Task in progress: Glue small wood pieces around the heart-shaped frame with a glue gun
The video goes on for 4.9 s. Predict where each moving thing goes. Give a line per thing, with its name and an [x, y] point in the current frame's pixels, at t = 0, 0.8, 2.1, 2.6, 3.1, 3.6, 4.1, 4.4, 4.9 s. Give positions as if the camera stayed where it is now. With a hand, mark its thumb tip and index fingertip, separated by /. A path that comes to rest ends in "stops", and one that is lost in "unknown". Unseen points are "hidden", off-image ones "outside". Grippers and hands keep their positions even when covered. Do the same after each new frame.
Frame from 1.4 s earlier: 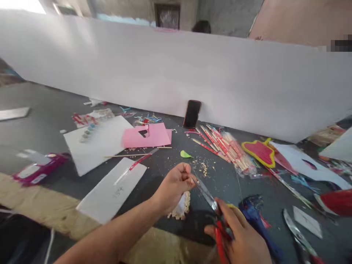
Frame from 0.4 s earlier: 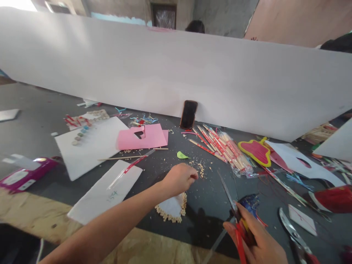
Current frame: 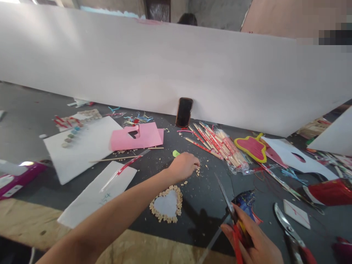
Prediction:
red and yellow scissors: [233, 214] [231, 211] [211, 214] [235, 216] [235, 220] [221, 208] [213, 209] [212, 209] [233, 211]
small wood piece: hidden [201, 174] [188, 188] hidden hidden hidden hidden hidden hidden
small wood piece: hidden hidden hidden hidden hidden [199, 177] [195, 180] [192, 180] [185, 181]
left hand: [197, 166]/[197, 168] [201, 170]/[199, 172] [189, 186]/[180, 174] [182, 175]/[189, 176] [195, 173]/[199, 178] [199, 179]/[195, 174] [200, 183]/[190, 167] [198, 184]/[185, 168] [182, 178]/[185, 174]
right hand: [227, 225]/[229, 205] [220, 221]/[227, 201] [206, 221]/[208, 201] [226, 224]/[230, 206] [226, 231]/[230, 210] [209, 221]/[218, 198] [205, 222]/[212, 198] [205, 222]/[211, 200] [222, 219]/[227, 200]

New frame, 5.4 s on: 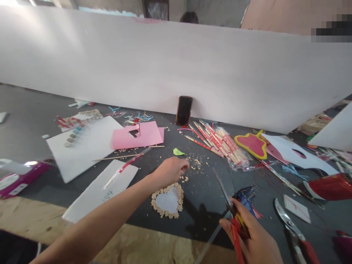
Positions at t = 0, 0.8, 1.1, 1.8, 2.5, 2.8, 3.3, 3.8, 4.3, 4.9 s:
red and yellow scissors: [233, 210] [232, 216] [234, 208] [214, 205] [224, 204] [229, 209] [226, 213] [217, 204] [214, 205] [228, 205]
small wood piece: hidden hidden [202, 167] [195, 175] [191, 176] hidden hidden hidden hidden hidden
left hand: [181, 170]/[187, 170] [202, 164]/[201, 159] [201, 165]/[201, 168] [192, 178]/[192, 179] [186, 173]/[188, 177] [179, 170]/[180, 175] [193, 166]/[193, 167] [193, 174]/[195, 176] [194, 175]/[192, 177] [179, 170]/[181, 175]
right hand: [225, 218]/[228, 200] [224, 227]/[228, 204] [226, 218]/[230, 197] [206, 221]/[212, 193] [216, 213]/[220, 192] [220, 217]/[224, 198] [218, 223]/[222, 202] [207, 216]/[216, 193] [204, 217]/[212, 193] [217, 215]/[223, 194]

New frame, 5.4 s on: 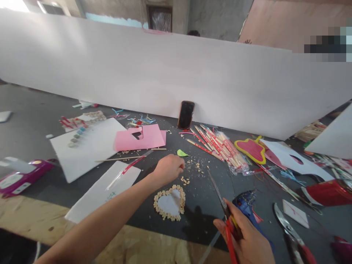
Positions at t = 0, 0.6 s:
left hand: [179, 168]/[182, 170] [198, 167]/[198, 161]

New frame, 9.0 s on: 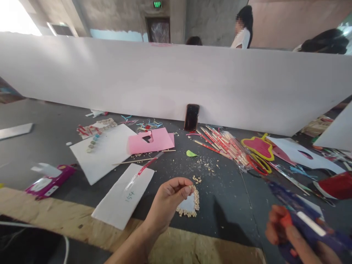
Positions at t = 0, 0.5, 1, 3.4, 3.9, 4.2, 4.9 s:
blue glue gun: hidden hidden [236, 201] hidden hidden [252, 184] [249, 183]
small wood piece: [193, 188] [193, 187] [192, 185] [193, 188] [192, 189] [192, 190] [186, 191]
left hand: [193, 186]/[191, 186] [196, 184]/[193, 188] [193, 182]/[190, 185] [194, 186]/[194, 187] [194, 185]/[192, 188] [193, 187]/[191, 190] [186, 188]/[185, 190]

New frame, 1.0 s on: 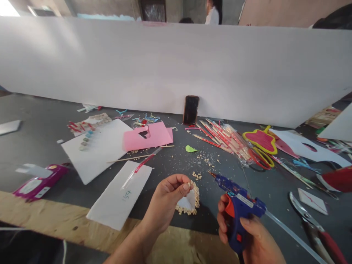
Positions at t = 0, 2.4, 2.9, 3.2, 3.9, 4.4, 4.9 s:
blue glue gun: [240, 202] hidden hidden [255, 181] stops
small wood piece: [191, 185] [193, 188] [192, 189] [192, 190] [185, 190] [187, 193] [197, 196]
left hand: [192, 182]/[189, 184] [194, 186]/[194, 187] [193, 185]/[192, 187] [192, 187]/[190, 190] [185, 188]/[184, 189] [187, 190]/[186, 192] [199, 194]/[198, 196]

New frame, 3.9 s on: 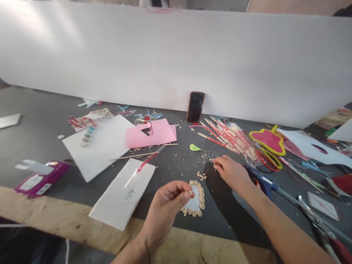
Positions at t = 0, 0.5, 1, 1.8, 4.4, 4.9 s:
small wood piece: [193, 194] [194, 196] [206, 201] [216, 212] [207, 200] [204, 197]
small wood piece: hidden hidden [215, 203] [218, 212] [209, 200] [205, 197]
left hand: [192, 191]/[191, 192] [195, 194]/[193, 195] [208, 199]/[206, 200] [219, 211]/[216, 214] [210, 199]/[206, 197] [206, 196]/[203, 195]
right hand: [217, 165]/[214, 164] [206, 177]/[203, 181] [215, 200]/[214, 208] [218, 208]/[217, 218] unknown

